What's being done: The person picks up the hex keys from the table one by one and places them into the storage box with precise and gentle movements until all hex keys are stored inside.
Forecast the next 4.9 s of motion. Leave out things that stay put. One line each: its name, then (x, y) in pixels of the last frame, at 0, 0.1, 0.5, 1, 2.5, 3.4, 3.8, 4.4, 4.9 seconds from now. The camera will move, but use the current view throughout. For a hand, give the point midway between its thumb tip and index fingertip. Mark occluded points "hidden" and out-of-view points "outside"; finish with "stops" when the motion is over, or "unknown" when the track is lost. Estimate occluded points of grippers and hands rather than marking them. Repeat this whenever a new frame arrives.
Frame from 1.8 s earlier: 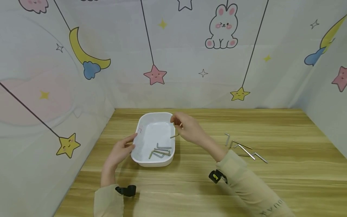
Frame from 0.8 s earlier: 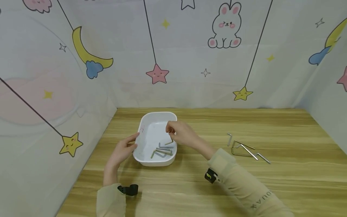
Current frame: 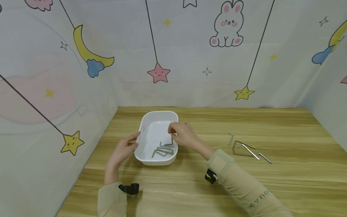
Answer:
right hand: (168, 133) (168, 133) (167, 131) (172, 133) (190, 141) (205, 150) (212, 152) (221, 155) (227, 155)

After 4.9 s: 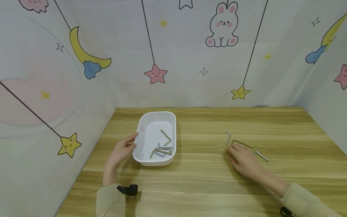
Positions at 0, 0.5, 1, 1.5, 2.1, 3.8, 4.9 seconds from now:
gold hex key: (239, 153) (239, 153) (232, 152) (232, 152) (232, 151) (222, 150) (205, 148)
right hand: (224, 154) (230, 152) (232, 152) (230, 151) (230, 151) (221, 149) (209, 147)

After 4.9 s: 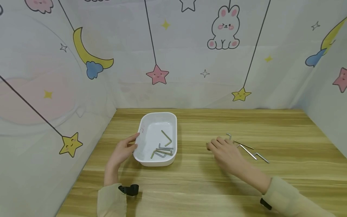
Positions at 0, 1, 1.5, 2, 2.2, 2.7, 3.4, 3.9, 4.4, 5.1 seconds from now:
gold hex key: (208, 148) (190, 137) (179, 132) (173, 130) (170, 128) (163, 129) (155, 134) (152, 139) (152, 143) (157, 144)
right hand: (209, 148) (192, 137) (182, 132) (176, 129) (172, 128) (163, 128) (155, 135) (152, 140) stops

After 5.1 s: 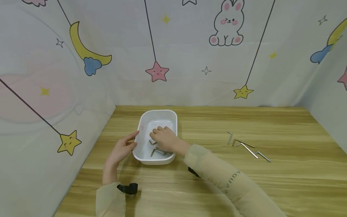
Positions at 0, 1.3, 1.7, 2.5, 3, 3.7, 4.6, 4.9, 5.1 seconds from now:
right hand: (153, 140) (161, 141) (166, 141) (175, 142) (183, 145) (194, 149) (212, 150) (218, 151) (222, 151)

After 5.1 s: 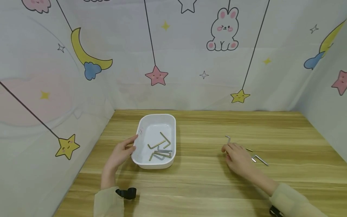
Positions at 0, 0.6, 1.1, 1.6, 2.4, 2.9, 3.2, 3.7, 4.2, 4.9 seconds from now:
long silver hex key: (253, 160) (253, 160) (253, 160) (236, 149) (237, 148) (237, 148) (237, 147) (236, 146) (238, 144) (242, 142)
right hand: (221, 153) (232, 152) (235, 149) (236, 148) (237, 148) (236, 149) (236, 148) (235, 147) (234, 145) (231, 142)

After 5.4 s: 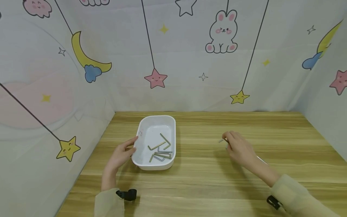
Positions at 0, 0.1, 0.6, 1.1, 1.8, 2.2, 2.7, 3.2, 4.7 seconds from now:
long silver hex key: (227, 142) (225, 141) (220, 139) (213, 138) (207, 137) (203, 136) (198, 134) (194, 134) (172, 138)
right hand: (222, 140) (221, 140) (215, 138) (209, 138) (202, 136) (197, 134) (194, 133) (190, 133) (169, 138)

